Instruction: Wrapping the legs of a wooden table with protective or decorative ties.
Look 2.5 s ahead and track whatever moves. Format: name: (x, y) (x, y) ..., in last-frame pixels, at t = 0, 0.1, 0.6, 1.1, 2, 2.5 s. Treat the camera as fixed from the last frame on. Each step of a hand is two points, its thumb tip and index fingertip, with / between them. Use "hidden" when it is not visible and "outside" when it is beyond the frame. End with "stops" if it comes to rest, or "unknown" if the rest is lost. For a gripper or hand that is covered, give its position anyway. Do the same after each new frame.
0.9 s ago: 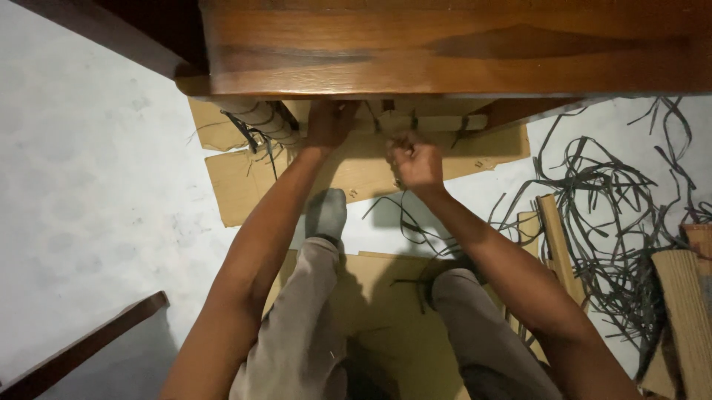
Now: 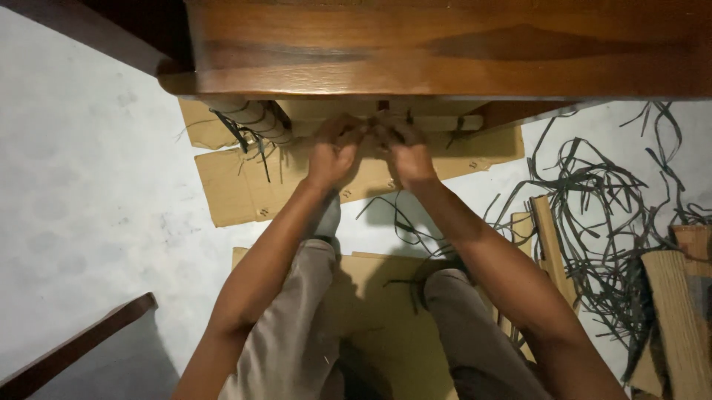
right hand: (380, 131)/(376, 120) (371, 135)/(366, 126) (374, 136)/(377, 129) (377, 128)/(383, 122) (372, 145)/(369, 128) (375, 134)/(373, 123)

